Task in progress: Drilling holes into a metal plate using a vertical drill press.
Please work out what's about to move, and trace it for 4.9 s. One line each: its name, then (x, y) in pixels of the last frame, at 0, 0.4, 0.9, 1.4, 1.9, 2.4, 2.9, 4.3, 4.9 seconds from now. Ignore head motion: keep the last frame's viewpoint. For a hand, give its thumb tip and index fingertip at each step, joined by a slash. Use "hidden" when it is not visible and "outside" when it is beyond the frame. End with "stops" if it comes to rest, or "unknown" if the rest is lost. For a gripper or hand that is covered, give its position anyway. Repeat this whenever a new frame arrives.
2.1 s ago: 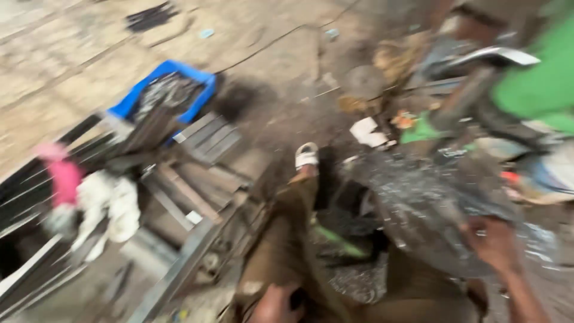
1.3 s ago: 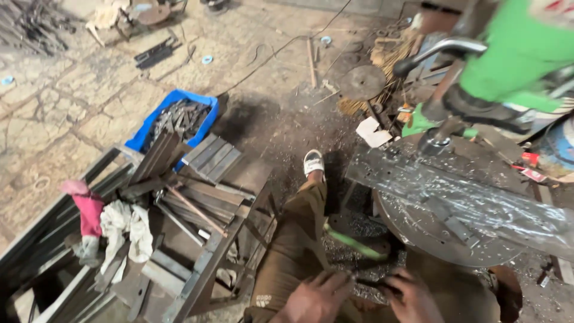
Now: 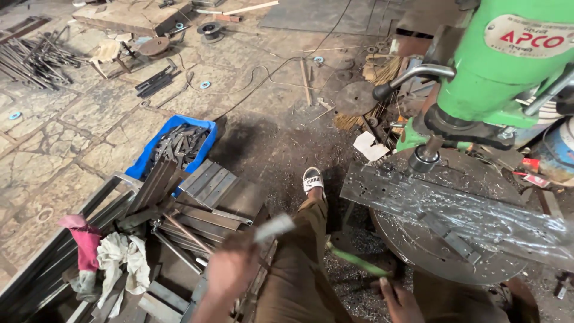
drilled flat steel bar: (267, 231) (190, 184) (193, 172) stops
left hand: (257, 245)/(254, 230) (196, 194)/(188, 190) (208, 190)/(196, 187) (211, 187)/(196, 186) (206, 191)/(185, 168) (132, 295)/(68, 264) (166, 291)/(149, 301) (166, 285)/(160, 294) (170, 284)/(163, 295)
right hand: (384, 281)/(376, 286) (373, 285)/(376, 285) (368, 285)/(372, 285) (368, 285)/(372, 286) (368, 283)/(370, 284) (369, 275)/(373, 270) (378, 273)/(382, 272) (377, 276)/(381, 277) (378, 276)/(381, 276)

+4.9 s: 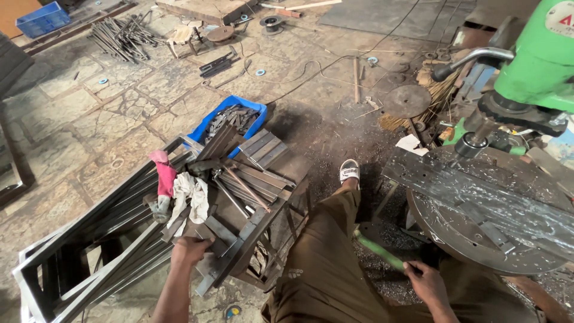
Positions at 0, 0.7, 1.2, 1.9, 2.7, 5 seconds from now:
short brownish flat steel bar: (211, 239) (210, 239) (208, 234) (210, 229) (221, 218) hidden
short gray flat steel bar: (221, 230) (221, 230) (217, 232) (219, 232) (228, 219) hidden
left hand: (213, 238)/(205, 248) (212, 238)/(205, 247) (212, 230)/(208, 234) (217, 230)/(208, 243) (228, 221)/(213, 232) unknown

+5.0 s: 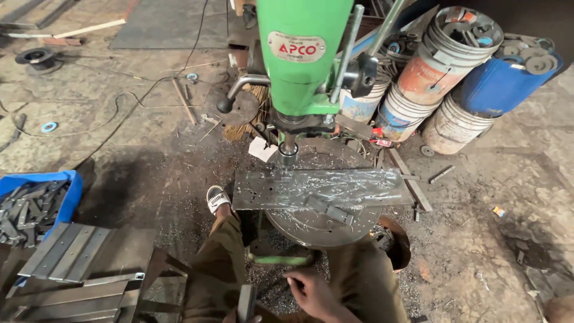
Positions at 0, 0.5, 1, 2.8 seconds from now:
right hand: (287, 283)/(284, 276) outside/(261, 319) outside/(272, 317) (348, 296)/(353, 275)

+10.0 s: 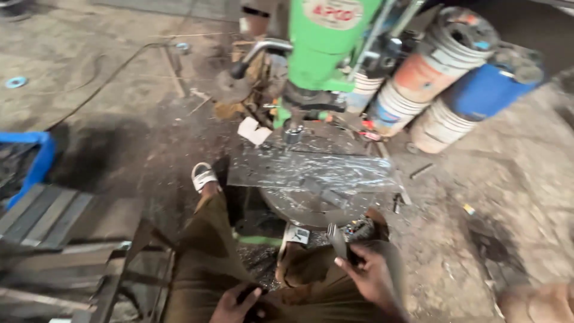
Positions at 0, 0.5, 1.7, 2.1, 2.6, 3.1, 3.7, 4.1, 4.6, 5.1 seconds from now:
short brownish flat steel bar: (341, 246) (366, 176) (343, 170) (351, 169) stops
short gray flat steel bar: (337, 246) (366, 181) (343, 174) (309, 201) (274, 260) (270, 267) (256, 174) (267, 166) (268, 163) (273, 163)
left hand: (260, 292)/(262, 289) (257, 294)/(259, 291) (255, 288)/(259, 288) (257, 294)/(259, 288) (261, 280)/(260, 257) (255, 267)/(262, 254) (249, 184)/(243, 166) (261, 173)/(258, 157) (262, 168)/(256, 157) (265, 169)/(258, 156)
right hand: (340, 262)/(351, 247) (364, 190)/(372, 181) (352, 177)/(353, 165) (318, 215)/(320, 203) (293, 272)/(292, 255) (285, 272)/(284, 259) (280, 272)/(281, 263) (280, 274)/(280, 265) (279, 278)/(280, 268) (323, 248)/(323, 247)

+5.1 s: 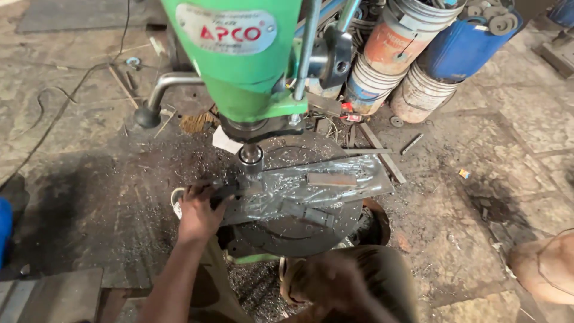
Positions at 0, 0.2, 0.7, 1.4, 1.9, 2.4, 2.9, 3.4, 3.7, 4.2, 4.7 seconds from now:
dark steel drilling template: (307, 214) (307, 214) (311, 214) (271, 203) (277, 199) (267, 196) (264, 194) (259, 194) stops
left hand: (230, 198)/(219, 185) (231, 199)/(220, 186) (230, 199)/(219, 185) (235, 196)/(207, 172) (244, 204)/(207, 178) (245, 212)/(211, 182) (239, 212)/(213, 186) (235, 213)/(228, 197) (233, 212)/(229, 203) (233, 211)/(221, 189) (237, 208)/(222, 193)
right hand: (312, 273)/(312, 270) (345, 227)/(345, 218) (327, 222)/(329, 213) (266, 209)/(269, 202) (269, 216)/(271, 207) (264, 207)/(268, 199) (258, 210)/(264, 196) (256, 208)/(261, 195) (256, 207)/(258, 194) (257, 206)/(265, 193) (259, 204)/(263, 193)

